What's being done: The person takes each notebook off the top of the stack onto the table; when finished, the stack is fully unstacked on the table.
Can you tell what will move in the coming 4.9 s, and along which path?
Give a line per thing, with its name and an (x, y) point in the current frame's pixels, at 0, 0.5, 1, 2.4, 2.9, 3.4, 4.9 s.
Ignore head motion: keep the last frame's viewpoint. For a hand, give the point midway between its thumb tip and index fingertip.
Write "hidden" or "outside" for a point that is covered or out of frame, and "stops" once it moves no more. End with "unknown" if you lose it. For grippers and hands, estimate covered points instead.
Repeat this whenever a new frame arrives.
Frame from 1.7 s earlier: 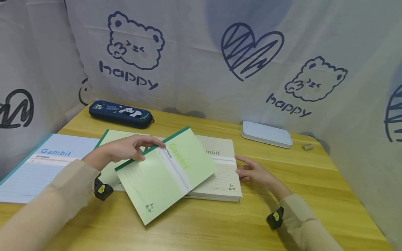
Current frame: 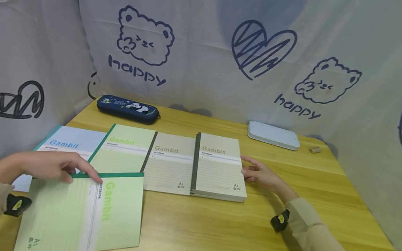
green Gambit notebook: (85, 213) (58, 220) (45, 222) (51, 218) stops
left hand: (88, 179) (64, 188) (48, 192) (64, 163) (105, 144) (146, 140) (199, 157)

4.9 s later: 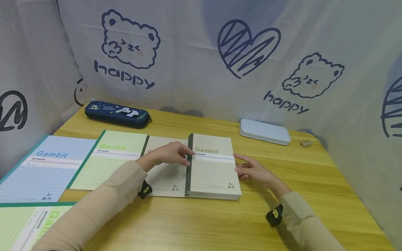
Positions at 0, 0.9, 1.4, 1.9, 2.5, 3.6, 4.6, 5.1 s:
beige Gambit notebook: (213, 164) (214, 161) (215, 159) (210, 159) (202, 165) (158, 180) (133, 216) (131, 227)
left hand: (192, 158) (196, 149) (206, 154) (199, 152) (193, 154) (153, 161) (140, 183) (141, 196)

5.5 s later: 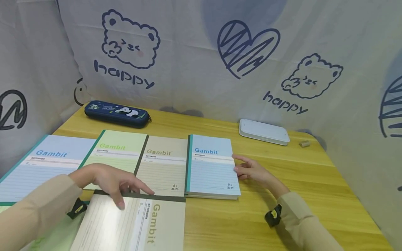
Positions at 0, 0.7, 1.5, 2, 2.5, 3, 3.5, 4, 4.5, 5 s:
blue Gambit notebook: (212, 165) (212, 165) (212, 165) (212, 165) (212, 165) (212, 165) (213, 164) (217, 164) (225, 163) (243, 160)
left hand: (142, 197) (142, 188) (162, 160) (178, 154) (187, 151) stops
right hand: (230, 160) (231, 160) (231, 160) (231, 161) (231, 161) (230, 162) (231, 162) (234, 166) (240, 160) (256, 157)

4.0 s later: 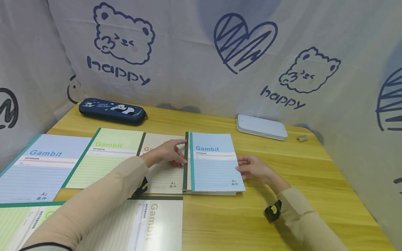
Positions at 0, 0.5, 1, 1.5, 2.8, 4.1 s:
blue Gambit notebook: (215, 161) (223, 159) (241, 156) (259, 157) (252, 164) (255, 167)
right hand: (232, 163) (238, 156) (254, 153) (271, 153) (265, 161) (251, 156)

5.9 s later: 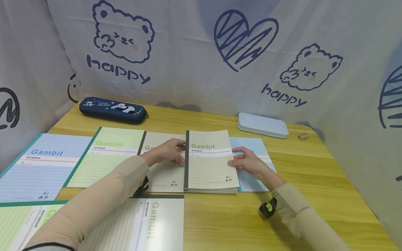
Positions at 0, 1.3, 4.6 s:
beige Gambit notebook: (211, 160) (228, 155) (295, 165)
right hand: (227, 155) (243, 150) (305, 162)

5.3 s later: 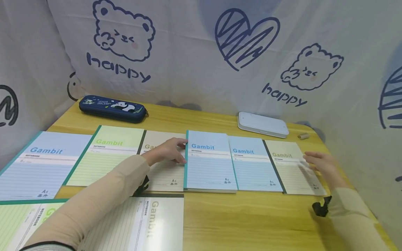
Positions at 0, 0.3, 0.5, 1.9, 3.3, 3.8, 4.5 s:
blue Gambit notebook: (210, 160) (210, 160) (210, 160) (210, 160) (212, 158) (219, 158) (234, 163)
right hand: (295, 153) (285, 150) (276, 150) (229, 153) (226, 153) (233, 152) (246, 147)

